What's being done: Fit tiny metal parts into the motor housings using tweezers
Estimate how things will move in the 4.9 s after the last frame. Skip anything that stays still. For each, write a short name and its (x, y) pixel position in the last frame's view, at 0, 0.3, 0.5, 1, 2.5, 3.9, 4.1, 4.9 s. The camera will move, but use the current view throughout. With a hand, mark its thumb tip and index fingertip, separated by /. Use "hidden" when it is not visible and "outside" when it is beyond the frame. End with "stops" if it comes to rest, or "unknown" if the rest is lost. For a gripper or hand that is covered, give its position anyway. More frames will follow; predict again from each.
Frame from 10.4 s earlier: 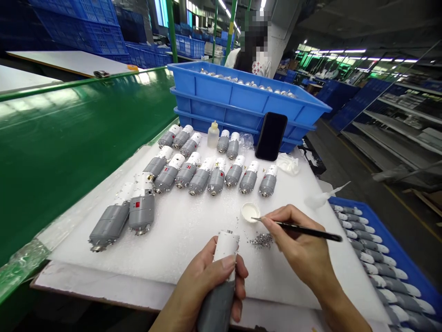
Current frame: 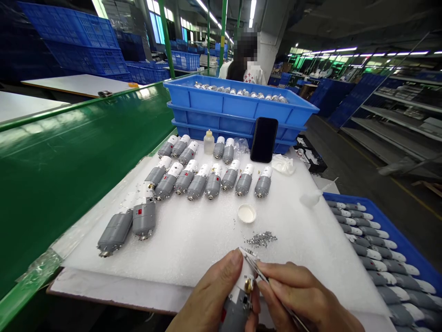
grey and white motor housing: (238, 302) (235, 309) (235, 318) (237, 329) outside hidden (217, 328) (235, 284)
black metal tweezers: hidden hidden (327, 266) (311, 257) (298, 251) (338, 272) (339, 271) (346, 277)
left hand: (243, 248)/(255, 297) (246, 252)/(256, 309) (249, 258)/(263, 317) (257, 269)/outside (254, 268)/outside unknown

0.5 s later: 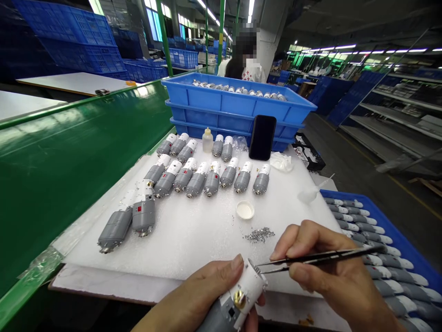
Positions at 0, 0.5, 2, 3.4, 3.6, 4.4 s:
grey and white motor housing: (233, 309) (234, 319) (232, 322) hidden (215, 318) (233, 277)
black metal tweezers: (320, 257) (306, 249) (294, 244) (332, 263) (332, 262) (339, 268)
left hand: (246, 252)/(260, 307) (254, 262)/(267, 322) (252, 261)/(263, 325) unknown
right hand: (287, 267)/(297, 265) (277, 267)/(288, 264) (270, 262)/(274, 260) (304, 273)/(305, 265) (304, 273)/(305, 265) (321, 247)/(299, 255)

